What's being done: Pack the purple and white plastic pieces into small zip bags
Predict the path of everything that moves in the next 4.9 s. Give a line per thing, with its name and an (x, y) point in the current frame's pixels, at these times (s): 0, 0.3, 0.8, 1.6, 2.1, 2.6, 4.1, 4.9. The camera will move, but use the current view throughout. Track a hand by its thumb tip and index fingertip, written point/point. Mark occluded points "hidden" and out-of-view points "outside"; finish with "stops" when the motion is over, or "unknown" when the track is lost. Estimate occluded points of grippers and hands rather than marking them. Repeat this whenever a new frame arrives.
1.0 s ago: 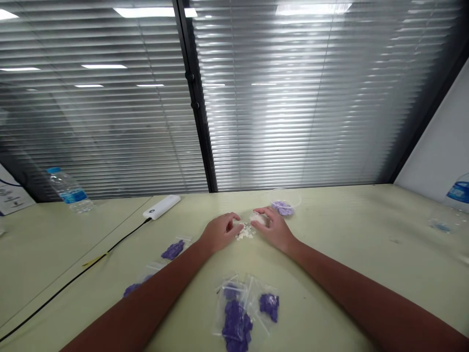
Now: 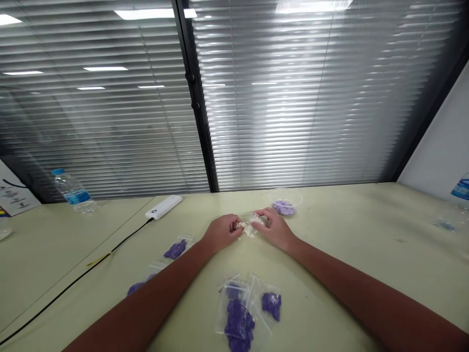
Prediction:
small clear zip bag for white pieces: (258, 220) (258, 220) (257, 224) (256, 222) (256, 224) (256, 224) (258, 232) (255, 235)
left hand: (242, 228)/(240, 228) (242, 221)/(239, 224) (249, 223)/(247, 225) (245, 220)/(246, 209) (243, 221)/(248, 212) (245, 219)/(245, 220) (240, 235)/(242, 225) (235, 228)/(235, 228)
right hand: (254, 223)/(254, 215) (253, 224)/(252, 215) (251, 230)/(248, 217) (252, 227)/(250, 214) (251, 230)/(249, 215) (251, 229)/(250, 217) (253, 230)/(253, 232) (252, 241)/(251, 236)

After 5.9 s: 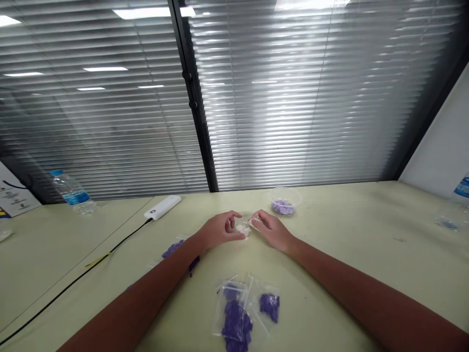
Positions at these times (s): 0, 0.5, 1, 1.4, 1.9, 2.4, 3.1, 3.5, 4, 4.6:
left hand: (244, 237)/(242, 222) (244, 232)/(244, 232) (237, 220)/(234, 224) (248, 221)/(241, 225) (250, 223)/(245, 223) (248, 222)/(246, 216) (245, 216)/(247, 216) (239, 213)/(242, 212) (234, 233)/(231, 229) (233, 226)/(233, 223)
right hand: (254, 221)/(254, 224) (253, 220)/(255, 223) (252, 223)/(252, 220) (250, 233)/(247, 221) (250, 232)/(248, 220) (250, 232)/(247, 219) (250, 229)/(248, 218) (251, 227)/(250, 217) (249, 230)/(248, 228) (249, 234)/(247, 231)

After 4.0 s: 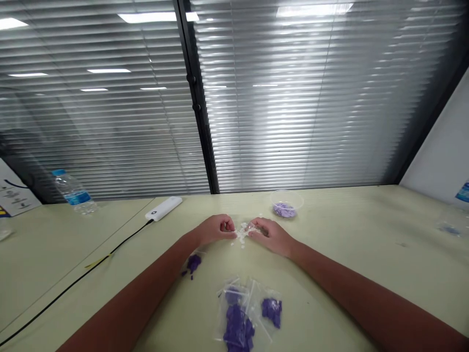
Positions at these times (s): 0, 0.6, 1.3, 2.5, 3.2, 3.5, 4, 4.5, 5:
small clear zip bag for white pieces: (255, 231) (255, 234) (263, 219) (253, 231) (254, 234) (253, 235) (252, 237) (253, 232) (257, 224)
left hand: (236, 236)/(232, 231) (235, 228)/(235, 225) (234, 235)/(239, 229) (236, 230)/(237, 229) (237, 230)/(239, 229) (237, 229)/(239, 229) (234, 231)/(236, 229) (241, 241)/(241, 227) (242, 238)/(243, 234)
right hand: (251, 232)/(250, 230) (251, 237)/(249, 233) (264, 214)/(264, 220) (251, 226)/(250, 229) (252, 227)/(252, 232) (251, 229)/(250, 235) (251, 231)/(251, 236) (251, 227)/(252, 232) (257, 218)/(256, 223)

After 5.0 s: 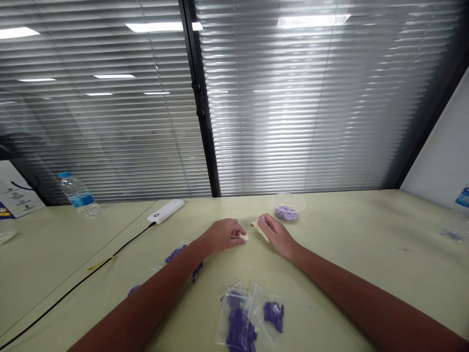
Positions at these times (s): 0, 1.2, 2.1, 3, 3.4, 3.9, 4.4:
small clear zip bag for white pieces: (259, 228) (255, 233) (255, 233) (254, 241) stops
left hand: (244, 241)/(245, 237) (248, 223)/(246, 226) (247, 221)/(249, 224) (239, 239)/(239, 233) (239, 234)/(236, 234) (241, 247)/(241, 237) (244, 249)/(243, 236)
right hand: (258, 221)/(258, 227) (253, 235)/(251, 226) (255, 232)/(252, 225) (251, 238)/(251, 239) stops

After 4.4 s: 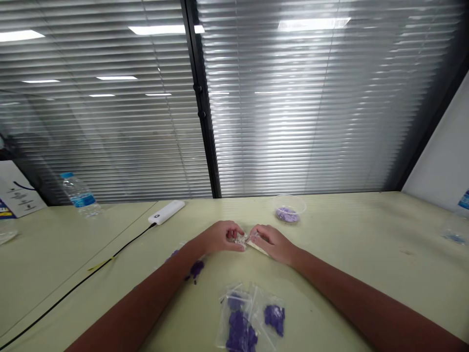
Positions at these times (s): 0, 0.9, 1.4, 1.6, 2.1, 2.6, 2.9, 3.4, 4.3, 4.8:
small clear zip bag for white pieces: (255, 242) (256, 236) (255, 235) (256, 235) (255, 232) (257, 231) (258, 233) (259, 226) (254, 244) (252, 242)
bunch of small white plastic pieces: (240, 242) (243, 238) (244, 235) (245, 235) (250, 233) (255, 231) (258, 234) (259, 226) (252, 244) (252, 242)
left hand: (244, 250)/(243, 237) (243, 238)/(244, 240) (255, 228)/(255, 227) (254, 229)/(254, 228) (245, 230)/(251, 226) (249, 233)/(252, 232) (250, 237)/(254, 237) (240, 229)/(248, 219) (236, 246)/(234, 238) (239, 238)/(236, 238)
right hand: (252, 237)/(253, 241) (256, 233)/(254, 231) (254, 239)/(252, 229) (254, 238)/(252, 230) (254, 237)/(252, 227) (253, 237)/(252, 228) (252, 241)/(251, 229) (256, 230)/(255, 224) (249, 254)/(246, 242) (248, 252)/(245, 240)

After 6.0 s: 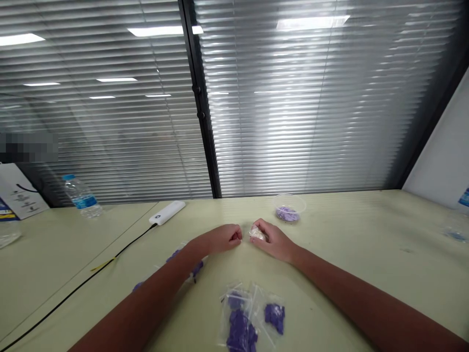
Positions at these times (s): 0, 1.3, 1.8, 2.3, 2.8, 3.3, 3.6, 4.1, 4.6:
left hand: (239, 242)/(240, 242) (235, 243)/(238, 234) (240, 239)/(238, 238) (241, 234)/(239, 237) (244, 220)/(245, 225) (239, 242)/(236, 239) (238, 243)/(235, 241) (253, 230)/(248, 232) (239, 241)/(236, 239)

